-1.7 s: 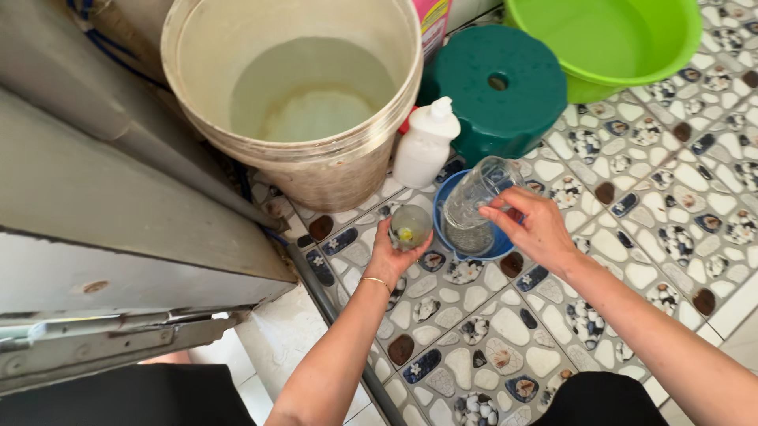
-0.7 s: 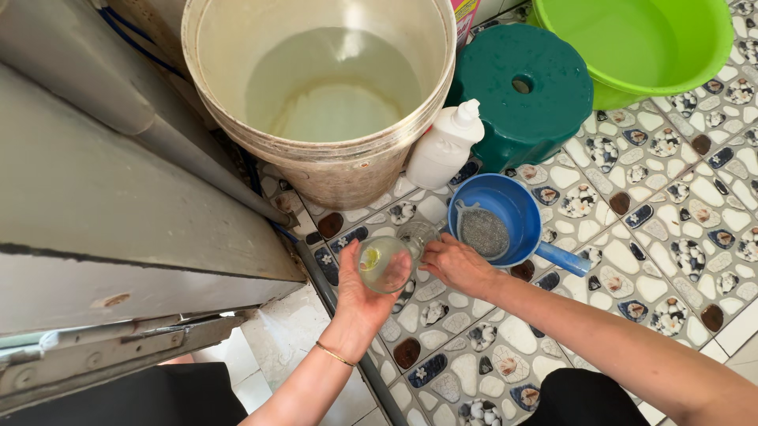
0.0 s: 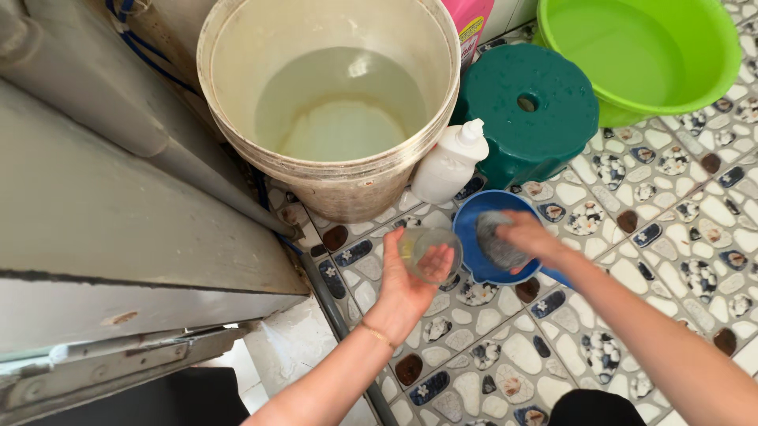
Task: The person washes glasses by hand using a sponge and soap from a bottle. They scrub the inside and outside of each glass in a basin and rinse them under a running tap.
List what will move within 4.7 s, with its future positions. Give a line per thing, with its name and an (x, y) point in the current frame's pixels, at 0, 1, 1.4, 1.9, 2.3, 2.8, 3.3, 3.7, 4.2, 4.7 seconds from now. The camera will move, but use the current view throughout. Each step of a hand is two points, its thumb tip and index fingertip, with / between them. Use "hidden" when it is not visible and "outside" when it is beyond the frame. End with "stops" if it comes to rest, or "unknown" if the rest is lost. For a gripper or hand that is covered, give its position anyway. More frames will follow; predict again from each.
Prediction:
tall clear drinking glass: (428, 254) (477, 232) (473, 236) (461, 207) (488, 202) (513, 183) (506, 194) (532, 197) (557, 185) (556, 196)
silver-gray scrubbing sponge: (501, 239) (577, 233) (600, 231) (511, 244) (505, 204) (522, 178) (515, 193) (548, 195) (576, 176) (574, 190)
left hand: (398, 227)/(424, 239) (449, 198)/(485, 221) (443, 204)/(469, 223) (461, 184)/(438, 182) (513, 196)/(479, 184) (539, 177)/(505, 162) (525, 181)/(519, 179) (540, 179)/(539, 178) (603, 181)/(568, 166) (586, 193)/(561, 183)
right hand: (497, 230)/(496, 215) (579, 222)/(574, 211) (603, 215)/(596, 199) (518, 268)/(497, 228) (495, 232)/(493, 189) (510, 216)/(505, 192) (499, 211)/(500, 188) (527, 203)/(525, 181) (557, 210)/(555, 186) (542, 233)/(542, 200)

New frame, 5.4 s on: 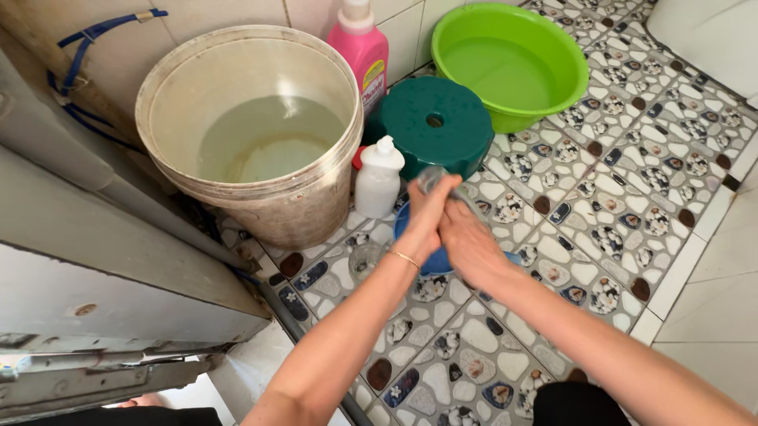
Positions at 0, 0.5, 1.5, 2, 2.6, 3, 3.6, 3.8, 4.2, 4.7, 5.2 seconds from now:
tall clear drinking glass: (443, 193) (446, 194) (458, 200) (449, 212) (449, 202) (440, 199) (393, 219) (417, 215) (440, 185) (447, 198) (492, 198)
silver-gray scrubbing sponge: (436, 182) (459, 224) (475, 231) (476, 232) (466, 237) (480, 261) (485, 258) (468, 232) (443, 227) (468, 218) (510, 203)
left hand: (455, 174)/(443, 174) (437, 171)/(423, 173) (455, 175)/(439, 175) (445, 184)/(411, 193) (442, 176)/(436, 182) (441, 175)/(442, 180) (414, 217)/(394, 182) (415, 190)/(412, 184) (425, 175)/(436, 166) (447, 168)/(447, 166) (484, 167)/(465, 159)
right hand: (450, 233)/(438, 207) (459, 210)/(485, 198) (465, 211)/(479, 213) (463, 218)/(491, 221) (463, 214)/(464, 231) (471, 239)/(470, 239) (480, 240)/(473, 241) (466, 219)/(461, 211) (439, 212)/(462, 177) (484, 197)/(477, 180) (527, 172)/(486, 180)

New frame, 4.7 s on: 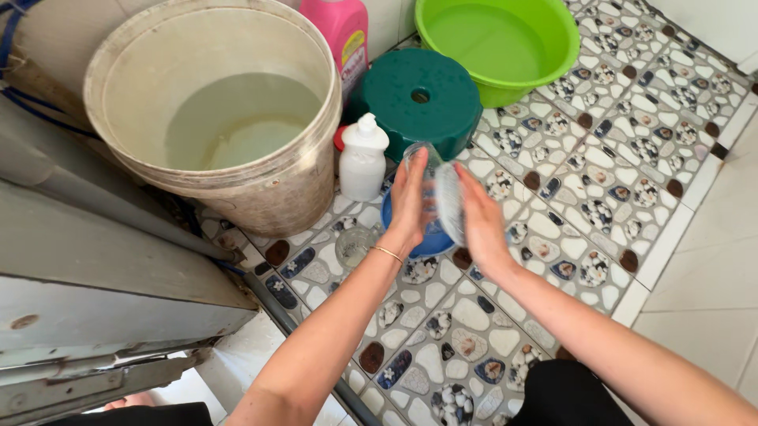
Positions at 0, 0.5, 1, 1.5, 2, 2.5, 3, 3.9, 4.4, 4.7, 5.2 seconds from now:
tall clear drinking glass: (426, 183) (474, 182) (479, 173) (465, 168) (444, 169) (440, 193) (446, 193) (451, 223) (463, 193) (429, 203) (447, 226)
silver-gray scrubbing sponge: (449, 204) (492, 186) (503, 180) (481, 144) (471, 135) (444, 176) (478, 166) (433, 199) (508, 183) (471, 192) (476, 188)
left hand: (425, 152)/(426, 149) (464, 150)/(445, 142) (447, 196)/(459, 190) (435, 163)/(464, 155) (425, 180)/(451, 174) (456, 226)/(447, 232) (472, 228)/(476, 191) (435, 251)/(461, 231) (463, 216)/(477, 204) (425, 167)/(396, 174) (433, 172)/(467, 203)
right hand: (464, 181)/(457, 163) (507, 153)/(467, 163) (522, 149)/(479, 152) (467, 149)/(496, 107) (464, 135)/(475, 111) (445, 178)/(461, 148) (470, 167)/(467, 161) (429, 199)/(449, 211) (487, 138)/(476, 159) (455, 184)/(451, 178) (463, 167)/(459, 186)

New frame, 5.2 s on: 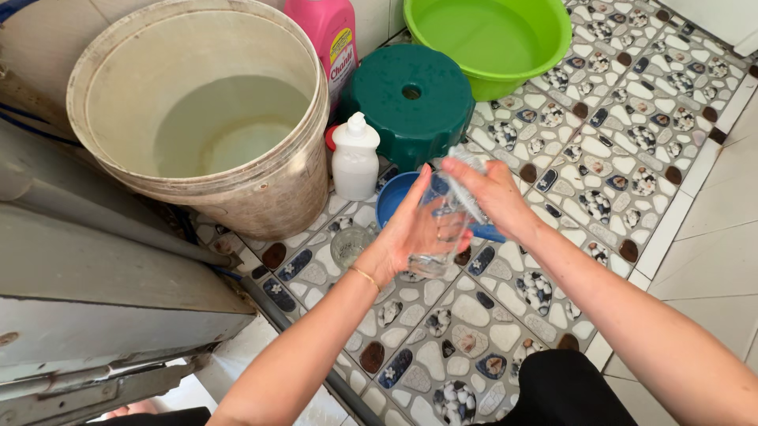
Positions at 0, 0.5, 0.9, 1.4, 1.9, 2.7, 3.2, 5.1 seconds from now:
tall clear drinking glass: (439, 225) (457, 212) (459, 206) (419, 233) (288, 264) stops
clear glass mug with handle: (351, 247) (351, 247) (351, 247) (351, 247) (351, 247) (351, 247) (369, 262) (443, 139)
silver-gray scrubbing sponge: (467, 185) (487, 173) (469, 190) (507, 163) (488, 181) (497, 182) (488, 179) (440, 135)
left hand: (423, 171)/(459, 200) (462, 212)/(462, 182) (470, 244)/(445, 173) (444, 261)/(421, 216) (325, 264)/(276, 252) (330, 273)/(359, 285) (343, 245)/(376, 238) (422, 120)/(444, 124)
right hand: (452, 164)/(450, 183) (485, 140)/(466, 162) (456, 159)/(458, 180) (534, 126)/(501, 143) (510, 142)/(472, 166) (517, 144)/(479, 162) (502, 140)/(472, 144) (441, 141)/(431, 133)

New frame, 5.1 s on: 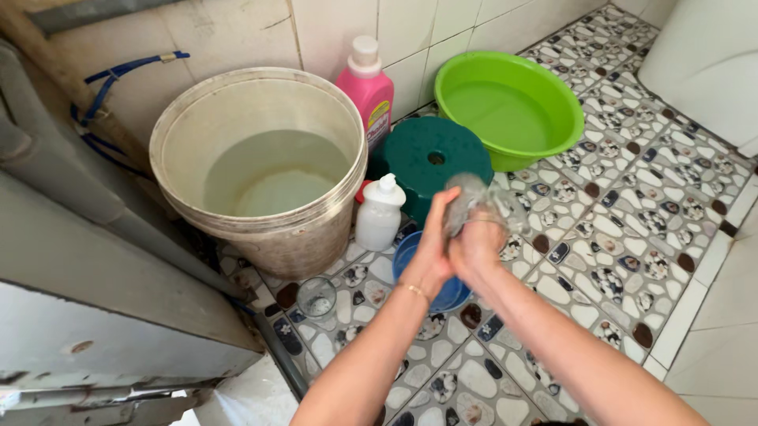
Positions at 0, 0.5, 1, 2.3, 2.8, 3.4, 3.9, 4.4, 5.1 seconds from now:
clear glass mug with handle: (474, 206) (470, 208) (484, 206) (471, 221) (514, 247) (512, 257) (496, 196) (458, 198) (484, 242)
silver-gray scrubbing sponge: (464, 199) (463, 193) (472, 198) (511, 209) (535, 224) (532, 235) (534, 211) (489, 199) (499, 242)
left hand: (453, 187)/(470, 191) (481, 198)/(446, 179) (466, 183)/(472, 180) (489, 250)/(445, 213) (492, 265)/(508, 247) (491, 269)/(511, 255) (493, 222)/(465, 187) (459, 205)/(457, 181) (447, 220)/(450, 200)
right hand: (465, 204)/(457, 197) (457, 222)/(456, 200) (468, 202)/(464, 187) (502, 175)/(492, 196) (515, 191)/(503, 211) (514, 193)/(501, 213) (557, 177)/(527, 178) (508, 209)/(507, 203) (507, 201)/(477, 208)

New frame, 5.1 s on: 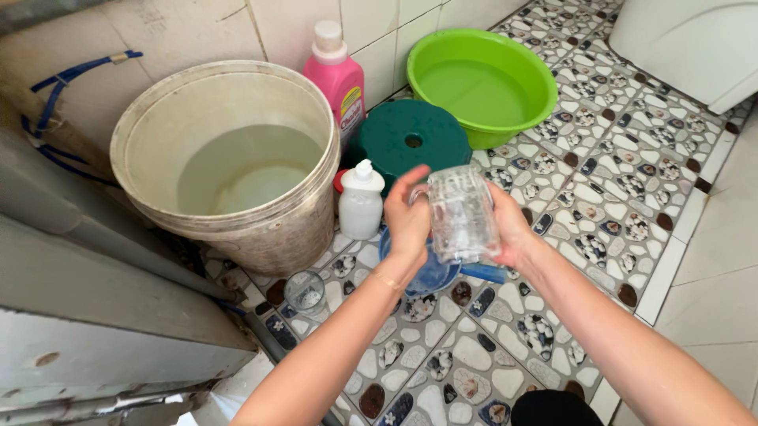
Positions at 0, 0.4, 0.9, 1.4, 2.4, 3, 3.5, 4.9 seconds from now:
clear glass mug with handle: (461, 214) (458, 206) (423, 216) (432, 211) (461, 197) (460, 215) (439, 205) (452, 189)
silver-gray scrubbing sponge: (476, 213) (480, 198) (425, 185) (449, 197) (509, 172) (504, 181) (473, 158) (479, 142)
left hand: (423, 195)/(423, 174) (424, 185)/(427, 177) (406, 181)/(416, 186) (458, 238)/(433, 188) (451, 210)/(441, 165) (432, 196)/(445, 184) (433, 203)/(421, 177) (447, 189)/(450, 177)
right hand: (481, 171)/(452, 181) (480, 161)/(457, 176) (429, 184)/(431, 170) (441, 198)/(440, 183) (493, 157)/(483, 167) (494, 157)/(483, 164) (456, 160)/(459, 157) (457, 145)/(462, 147)

